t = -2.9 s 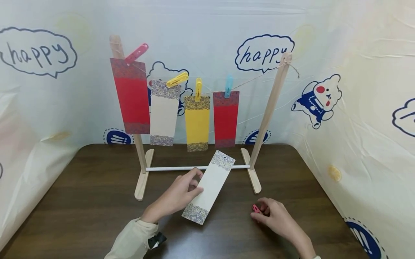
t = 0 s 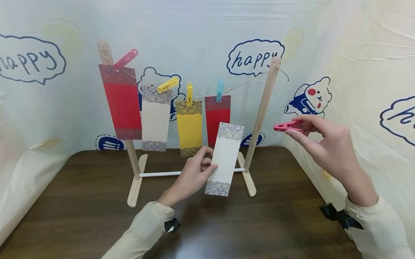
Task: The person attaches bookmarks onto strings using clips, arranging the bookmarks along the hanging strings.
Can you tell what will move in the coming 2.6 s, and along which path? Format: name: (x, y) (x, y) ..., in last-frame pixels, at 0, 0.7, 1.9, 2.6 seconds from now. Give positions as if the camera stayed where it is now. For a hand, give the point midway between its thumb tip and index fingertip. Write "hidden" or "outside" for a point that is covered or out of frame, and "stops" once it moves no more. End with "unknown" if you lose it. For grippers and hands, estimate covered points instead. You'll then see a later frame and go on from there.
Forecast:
white bookmark with patterned ends: (224, 159) (235, 148) (248, 124) (252, 124)
pink plastic clothespin: (288, 127) (289, 109) (266, 65) (262, 74)
left hand: (211, 163) (221, 152) (234, 127) (240, 129)
right hand: (286, 128) (285, 109) (260, 64) (253, 71)

